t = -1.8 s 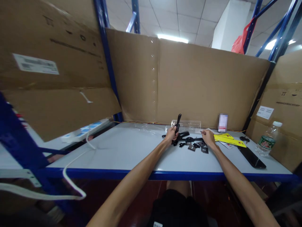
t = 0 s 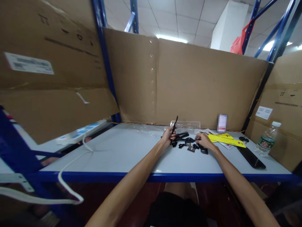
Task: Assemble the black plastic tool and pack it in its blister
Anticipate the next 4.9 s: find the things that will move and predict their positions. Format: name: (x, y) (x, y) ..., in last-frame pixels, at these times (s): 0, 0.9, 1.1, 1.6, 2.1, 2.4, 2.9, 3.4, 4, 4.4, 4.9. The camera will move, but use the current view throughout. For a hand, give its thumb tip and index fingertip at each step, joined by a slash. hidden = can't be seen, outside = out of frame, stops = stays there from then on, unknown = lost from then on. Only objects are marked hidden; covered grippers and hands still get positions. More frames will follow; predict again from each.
black plastic tool handle: (174, 129) (171, 129) (172, 129) (172, 129) (170, 129) (175, 129) (179, 131) stops
left hand: (174, 125)/(176, 128) (172, 125)/(174, 127) (172, 125)/(175, 128) (171, 124)/(176, 126) (170, 126)/(175, 127) (174, 124)/(180, 128) (178, 127)/(183, 131) (178, 127)/(181, 131) (184, 132)/(180, 134) stops
right hand: (197, 142)/(195, 139) (196, 141)/(194, 140) (196, 142)/(194, 140) (196, 142)/(195, 140) (200, 137)/(198, 135) (195, 138)/(195, 137) (197, 138)/(195, 138) (199, 137)/(196, 136) (184, 130)/(184, 129) (184, 132)/(184, 130) (183, 133)/(184, 134)

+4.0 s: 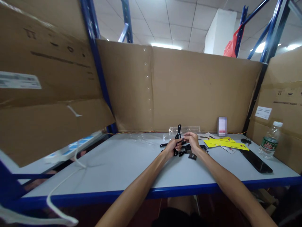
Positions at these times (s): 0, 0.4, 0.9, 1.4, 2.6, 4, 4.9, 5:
black plastic tool handle: (178, 137) (179, 137) (178, 136) (181, 138) (175, 136) (177, 135) (185, 138) (185, 137)
left hand: (184, 137)/(179, 140) (184, 138)/(180, 139) (184, 138)/(178, 140) (184, 135)/(181, 140) (175, 133)/(178, 137) (177, 134)/(179, 136) (187, 139)/(184, 142) (186, 139)/(184, 142)
right hand: (184, 135)/(184, 134) (184, 137)/(183, 135) (183, 138)/(184, 140) (187, 136)/(187, 137) (181, 154)/(178, 148) (187, 148)/(190, 146) (186, 140)/(190, 140) (186, 140)/(189, 140)

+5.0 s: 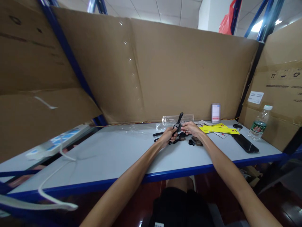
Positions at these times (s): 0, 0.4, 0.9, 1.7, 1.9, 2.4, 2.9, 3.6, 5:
black plastic tool handle: (177, 127) (178, 125) (177, 125) (165, 123) (169, 124) (172, 125) (178, 131) (178, 131) (175, 128)
small square metal blade: (179, 129) (179, 127) (176, 125) (164, 121) (168, 123) (171, 124) hidden hidden hidden
small black screw knob: (175, 142) (175, 142) (175, 142) (175, 142) (174, 141) (179, 131) (179, 127) (179, 128) hidden
left hand: (179, 128)/(177, 131) (180, 128)/(178, 131) (179, 127)/(178, 131) (168, 122)/(168, 124) (171, 123)/(171, 125) (174, 126)/(173, 128) (179, 131)/(178, 133) (178, 128)/(178, 132) (176, 127)/(175, 129)
right hand: (179, 129)/(182, 129) (179, 127)/(181, 129) (179, 127)/(180, 128) (183, 132)/(182, 132) (176, 141)/(174, 139) (177, 131)/(180, 130) (179, 128)/(178, 127) (179, 129)/(178, 128) (190, 136)/(189, 136)

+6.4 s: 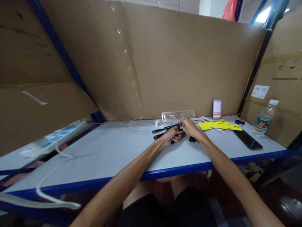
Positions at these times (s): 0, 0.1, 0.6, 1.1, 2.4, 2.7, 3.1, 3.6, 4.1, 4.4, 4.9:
right hand: (182, 126)/(179, 125) (183, 126)/(179, 126) (182, 127)/(179, 129) (181, 127)/(181, 129) stops

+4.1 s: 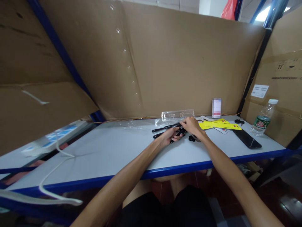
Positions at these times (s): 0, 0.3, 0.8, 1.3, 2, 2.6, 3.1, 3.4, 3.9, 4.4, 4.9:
black plastic tool handle: (180, 131) (180, 131) (180, 130) (180, 130) (180, 129) (180, 125) (180, 123) (180, 123) (180, 123) (178, 121) (178, 120)
right hand: (181, 122)/(183, 126) (179, 124)/(182, 129) (179, 123)/(182, 128) (180, 122)/(182, 127) (180, 123)/(182, 127) (183, 118)/(187, 123) (177, 118)/(182, 123) (178, 118)/(182, 123) (179, 118)/(182, 123) (184, 112)/(184, 120) (182, 113)/(183, 120)

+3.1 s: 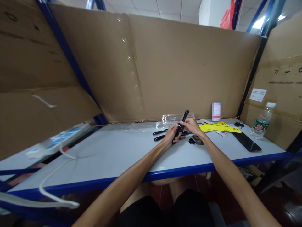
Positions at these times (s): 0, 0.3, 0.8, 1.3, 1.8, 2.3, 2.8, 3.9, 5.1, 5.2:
right hand: (178, 121)/(182, 126) (178, 121)/(183, 126) (179, 121)/(182, 126) (185, 116)/(185, 123) (182, 117)/(183, 123) (179, 119)/(183, 124) (179, 119)/(183, 124) (180, 119)/(183, 124) (180, 117)/(183, 124) (182, 115)/(183, 124)

